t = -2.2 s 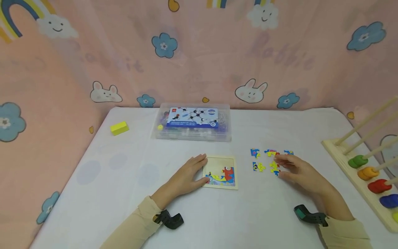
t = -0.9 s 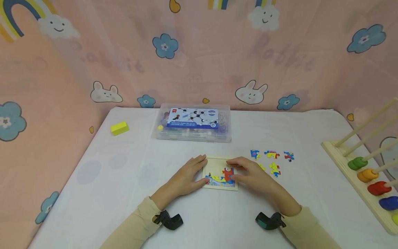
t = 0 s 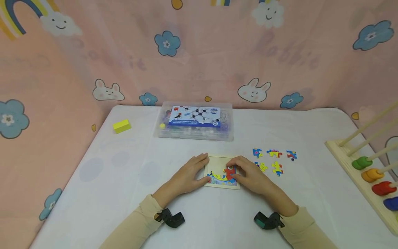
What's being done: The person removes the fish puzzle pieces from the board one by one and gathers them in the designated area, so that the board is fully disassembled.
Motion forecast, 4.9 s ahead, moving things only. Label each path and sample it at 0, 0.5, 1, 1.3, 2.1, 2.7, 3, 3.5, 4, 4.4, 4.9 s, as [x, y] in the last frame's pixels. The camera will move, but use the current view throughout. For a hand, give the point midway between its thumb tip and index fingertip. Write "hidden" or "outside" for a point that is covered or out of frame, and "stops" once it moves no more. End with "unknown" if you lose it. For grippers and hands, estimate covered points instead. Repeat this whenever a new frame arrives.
red puzzle piece with blue edge: [230, 172] [230, 172] [231, 170] [237, 166] [270, 165] [292, 169] stops
right hand: [233, 170] [233, 171] [235, 168] [242, 164] [274, 164] [294, 168] [296, 169] [296, 169] [286, 163] [252, 164] [219, 174]

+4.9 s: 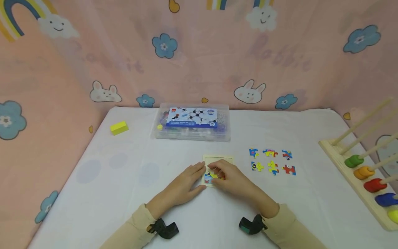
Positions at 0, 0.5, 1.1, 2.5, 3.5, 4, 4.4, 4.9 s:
light blue and yellow corner puzzle piece: [209, 178] [209, 178] [209, 177] [210, 174] [223, 168] [249, 173] [258, 179] [258, 179]
right hand: [216, 173] [214, 177] [214, 177] [216, 173] [229, 166] [254, 172] [262, 178] [262, 179]

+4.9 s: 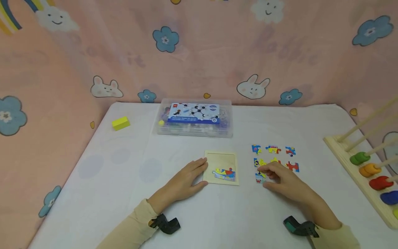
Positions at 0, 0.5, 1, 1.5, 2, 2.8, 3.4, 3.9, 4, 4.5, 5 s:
yellow and blue edge puzzle piece: [220, 174] [220, 174] [220, 174] [220, 174] [219, 173] [218, 172] [225, 169] [256, 171] [263, 172] [279, 177] [279, 178]
right hand: [264, 176] [262, 173] [245, 173] [225, 170] [224, 172] [224, 171] [232, 169] [261, 171] [267, 173] [284, 177] [283, 179]

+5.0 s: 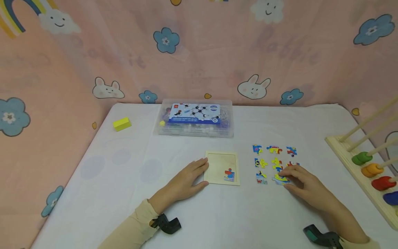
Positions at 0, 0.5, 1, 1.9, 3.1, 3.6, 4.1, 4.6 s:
red and blue corner puzzle piece: [229, 175] [229, 175] [229, 175] [229, 175] [229, 176] [247, 177] [281, 177] [299, 179]
right hand: [285, 180] [286, 177] [267, 174] [234, 174] [234, 174] [251, 175] [284, 177] [302, 177]

